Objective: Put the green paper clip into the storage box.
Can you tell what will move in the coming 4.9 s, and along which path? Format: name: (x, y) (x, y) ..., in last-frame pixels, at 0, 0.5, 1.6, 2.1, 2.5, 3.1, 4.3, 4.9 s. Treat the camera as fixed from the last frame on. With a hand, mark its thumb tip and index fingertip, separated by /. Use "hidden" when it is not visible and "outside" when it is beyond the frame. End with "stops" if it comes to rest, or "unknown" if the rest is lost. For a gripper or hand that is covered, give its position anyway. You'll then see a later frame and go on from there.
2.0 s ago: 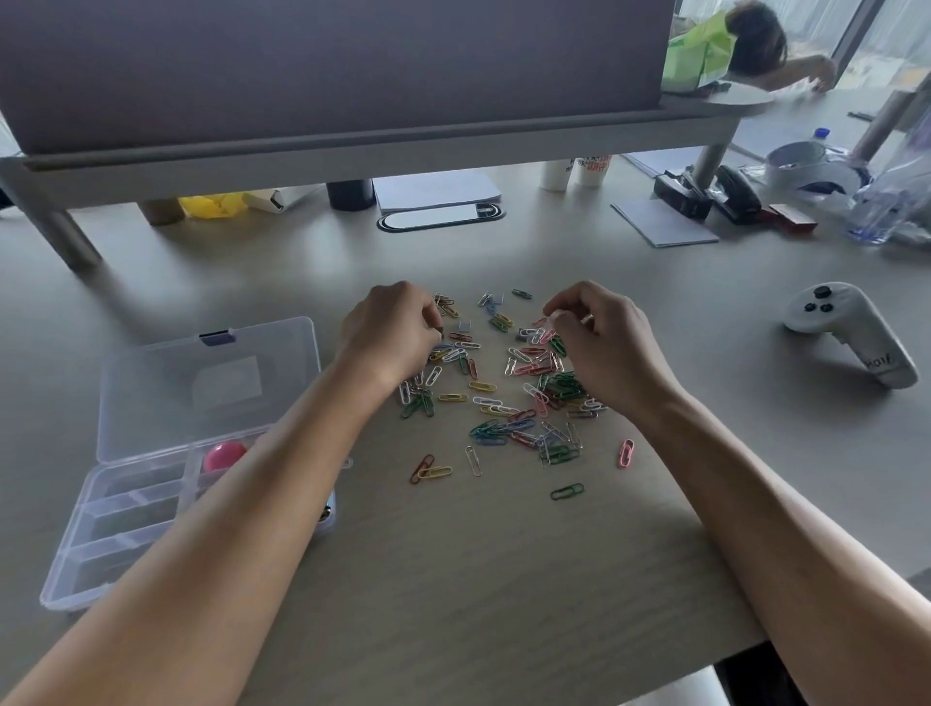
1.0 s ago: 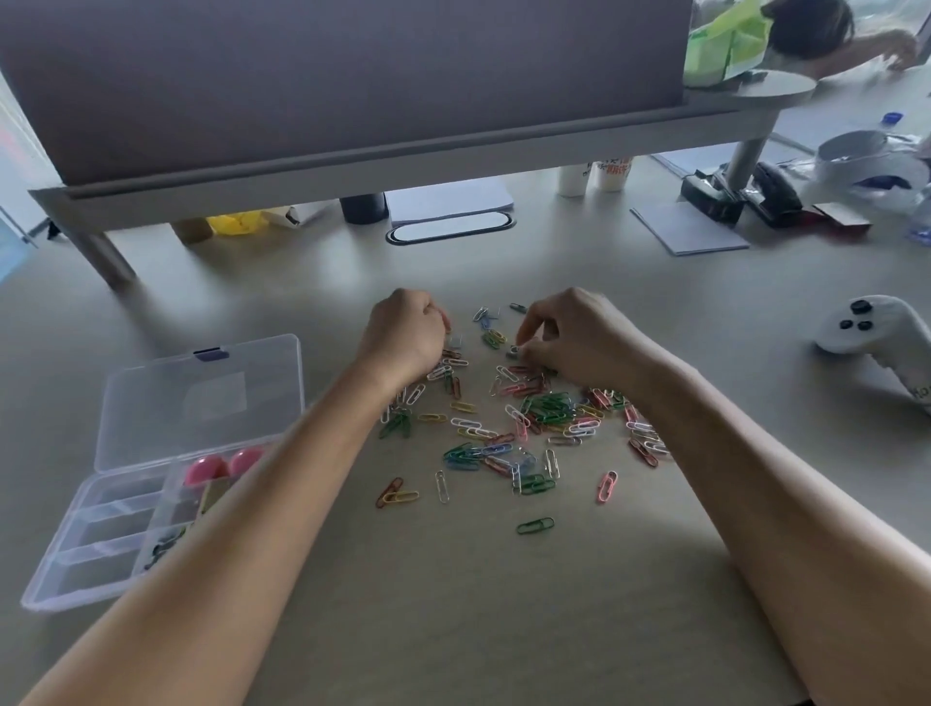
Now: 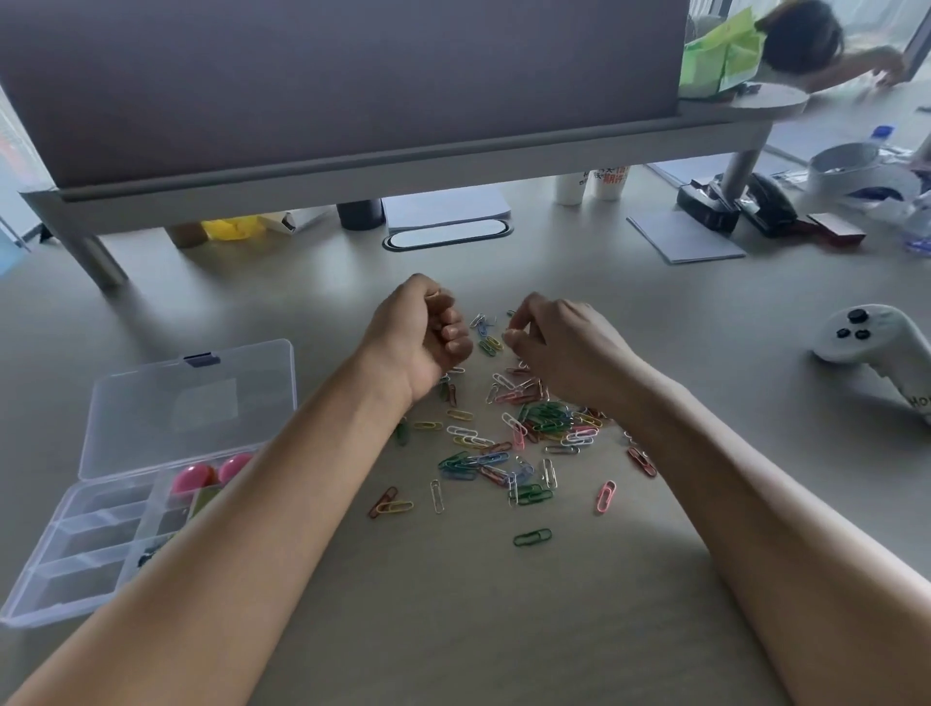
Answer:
small silver staple pieces: (433, 298) hidden (220, 397) hidden hidden hidden hidden hidden
small silver staple pieces: hidden hidden hidden hidden hidden hidden (155, 465) (138, 505)
left hand: (445, 300)/(446, 306) (494, 307)/(476, 307) (236, 376)/(226, 385) (97, 487)/(119, 450) (137, 480)/(185, 457) (125, 479)/(185, 454) (103, 604)/outside (99, 602)/outside
right hand: (508, 329)/(514, 333) (580, 272)/(591, 295) (432, 337)/(462, 359) (226, 380)/(240, 416) (263, 388)/(306, 431) (265, 395)/(299, 445) (132, 384)/(99, 443) (111, 390)/(74, 460)

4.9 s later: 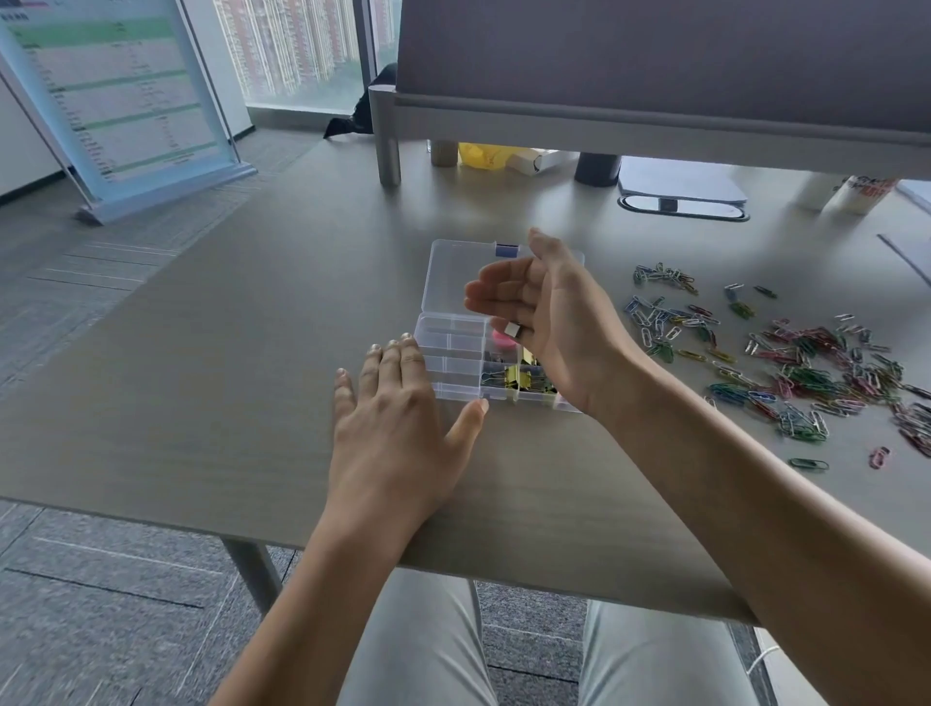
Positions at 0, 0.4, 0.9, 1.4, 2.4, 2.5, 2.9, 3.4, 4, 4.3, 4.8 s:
pile of colored paper clips: (793, 370) (793, 370) (793, 370) (793, 370) (733, 349) (729, 349) (724, 352) (747, 371) (713, 378) (740, 390) (805, 413)
left hand: (481, 387)/(402, 324) (481, 387)/(401, 326) (590, 393)/(509, 297) (809, 446)/(729, 328) (734, 308)/(656, 265) (729, 293)/(656, 258) (711, 284)/(696, 278) (735, 327)/(733, 321) (688, 374)/(659, 329) (720, 365)/(667, 320) (812, 357)/(762, 329)
right hand: (530, 239)/(482, 283) (534, 239)/(478, 284) (642, 335)/(627, 350) (849, 422)/(895, 385) (779, 315)/(780, 288) (777, 306)/(779, 276) (763, 307)/(729, 283) (797, 374)/(756, 340) (728, 345)/(690, 326) (789, 371)/(737, 353) (893, 403)/(900, 375)

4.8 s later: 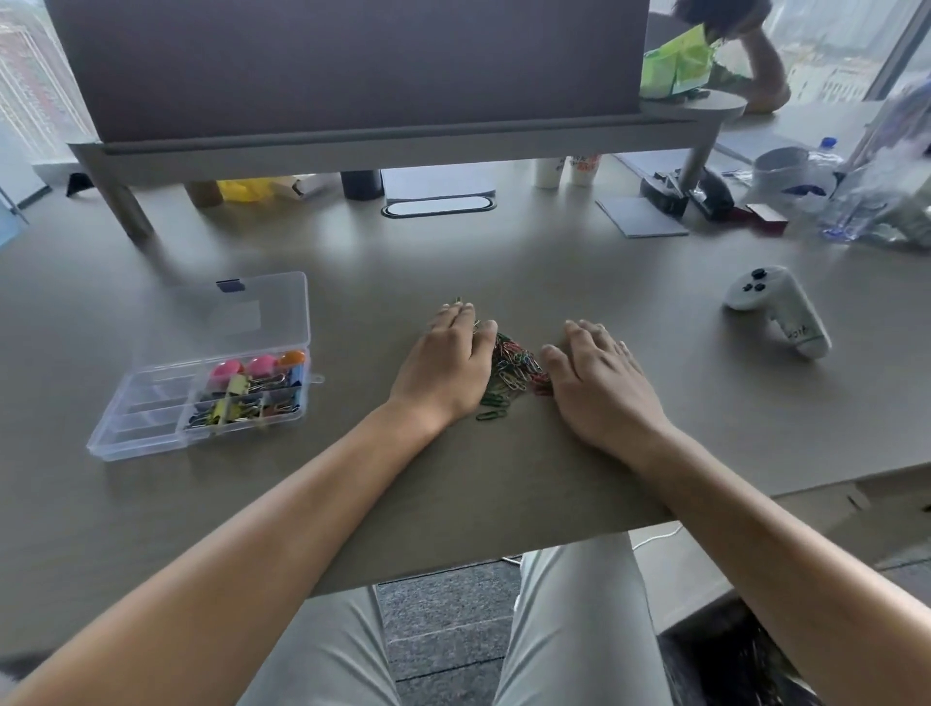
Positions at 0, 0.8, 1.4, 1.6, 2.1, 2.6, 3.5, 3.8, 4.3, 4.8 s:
pile of colored paper clips: (511, 370) (449, 370) (506, 363) (500, 361) (530, 352) (530, 355) (450, 362) (448, 351) (434, 344) (405, 373)
bunch of mostly green and blue paper clips: hidden hidden hidden hidden hidden (499, 332) (444, 299) (436, 305) (427, 316) (423, 325)
left hand: (488, 323)/(466, 307) (405, 352)/(387, 328) (536, 379)/(482, 311) (525, 375)/(463, 308) (524, 331)/(496, 334) (518, 301)/(481, 328) (443, 249)/(420, 294) (434, 257)/(409, 302) (427, 271)/(396, 312) (427, 282)/(391, 324)
right hand: (550, 346)/(569, 320) (462, 348)/(440, 333) (579, 314)/(557, 319) (581, 313)/(559, 324) (574, 316)/(561, 328) (569, 324)/(559, 333) (414, 369)/(480, 309) (429, 359)/(477, 319) (460, 327)/(487, 326) (494, 297)/(515, 320)

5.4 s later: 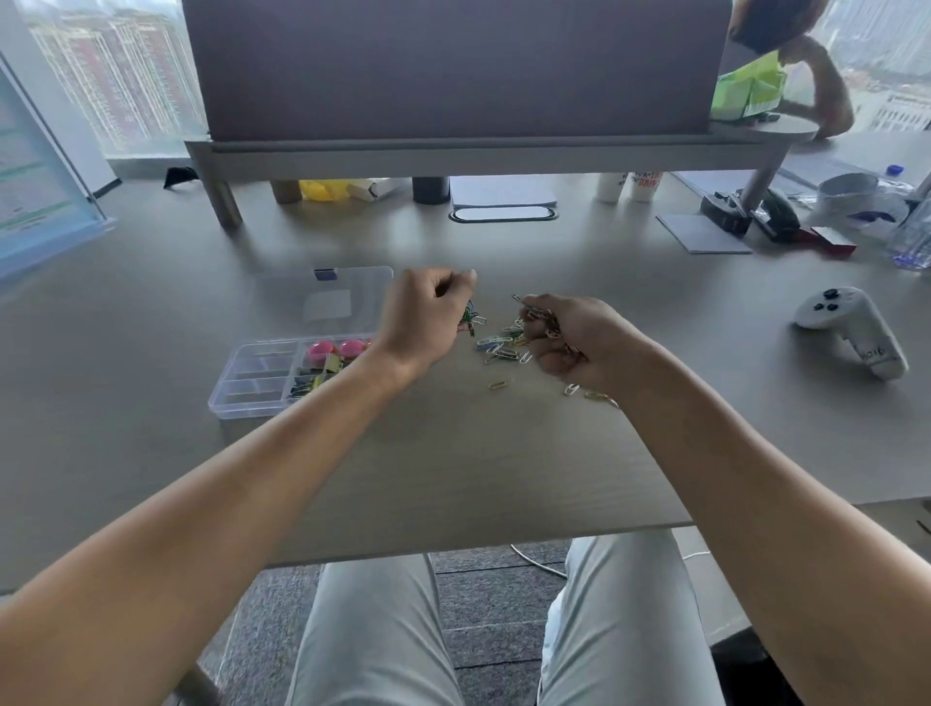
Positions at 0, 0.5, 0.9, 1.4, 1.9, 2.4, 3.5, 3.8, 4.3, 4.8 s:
bunch of mostly green and blue paper clips: (467, 314) (312, 320) (264, 343) (276, 356) (287, 368) hidden (273, 362) stops
bunch of mostly red paper clips: (544, 326) (413, 318) (373, 324) (383, 324) (385, 327) (390, 332) (362, 338) stops
left hand: (470, 271)/(440, 309) (305, 272)/(283, 322) (255, 292)/(237, 337) (272, 315)/(256, 349) (271, 312)/(253, 341) (282, 309)/(264, 337) (259, 357)/(269, 347) (240, 352)/(252, 339) (249, 362)/(267, 345) (257, 368)/(270, 355)
right hand: (523, 303)/(531, 315) (384, 296)/(391, 309) (341, 301)/(346, 315) (351, 297)/(355, 313) (352, 300)/(356, 317) (354, 304)/(358, 321) (332, 310)/(335, 330) stops

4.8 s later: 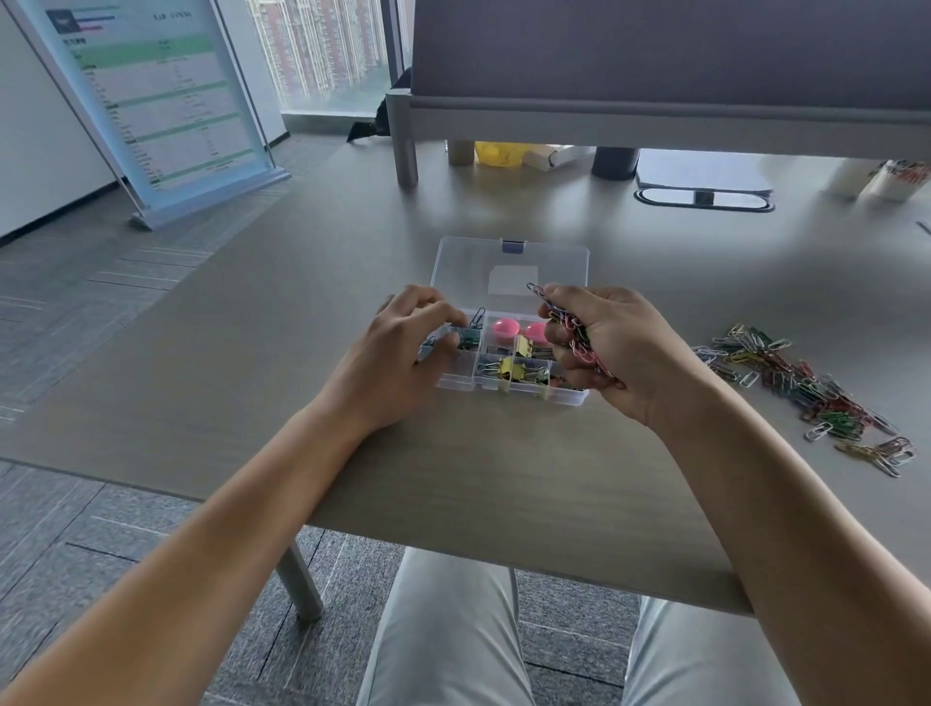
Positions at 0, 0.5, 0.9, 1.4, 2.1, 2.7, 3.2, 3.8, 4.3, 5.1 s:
bunch of mostly red paper clips: (576, 333) (578, 335) (578, 335) (580, 335) (581, 335) (580, 335) (514, 303) (437, 335) (439, 333) (428, 339)
left hand: (448, 338)/(461, 326) (443, 336)/(454, 313) (460, 338)/(451, 328) (457, 321)/(457, 322) (437, 285)/(438, 289) (443, 320)/(449, 319) (378, 317)/(381, 302) (387, 327)/(380, 313) stops
right hand: (548, 291)/(544, 319) (550, 292)/(546, 319) (552, 293)/(544, 320) (554, 292)/(547, 318) (554, 293)/(546, 319) (553, 291)/(547, 319) (500, 269)/(500, 297) (453, 295)/(465, 310) (469, 293)/(469, 303) (417, 264)/(439, 287)

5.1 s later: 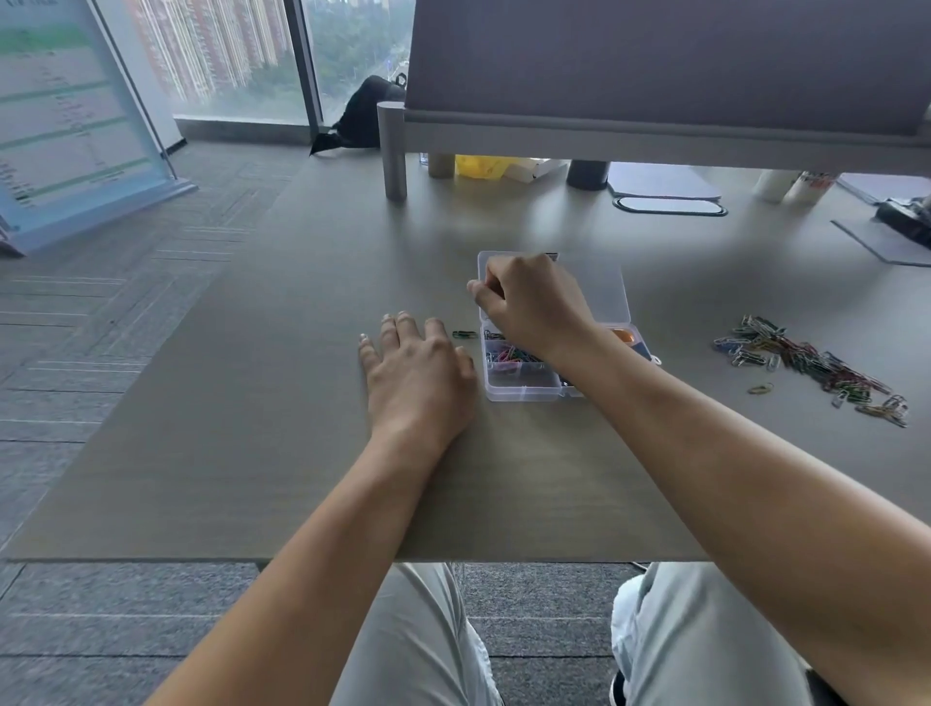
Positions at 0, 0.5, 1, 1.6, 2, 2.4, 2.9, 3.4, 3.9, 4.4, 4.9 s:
clear plastic storage box: (559, 328) (559, 328) (559, 328) (557, 335) (559, 340) (560, 344) stops
left hand: (454, 347)/(434, 333) (453, 348)/(441, 323) (456, 342)/(468, 327) (454, 341)/(465, 326) (454, 341)/(466, 326) (454, 341)/(466, 328) (452, 341)/(466, 326) (456, 343)/(465, 338) (443, 343)/(445, 349) (471, 331)/(470, 338) (485, 350)/(483, 333)
right hand: (474, 280)/(499, 301) (508, 254)/(504, 288) (524, 298)/(498, 310) (494, 311)/(490, 318) (484, 320)/(483, 324) (490, 325)/(484, 329) (494, 337)/(488, 334) (500, 337)/(495, 331) (501, 337)/(488, 333) (510, 310)/(502, 311) (527, 328)/(521, 326)

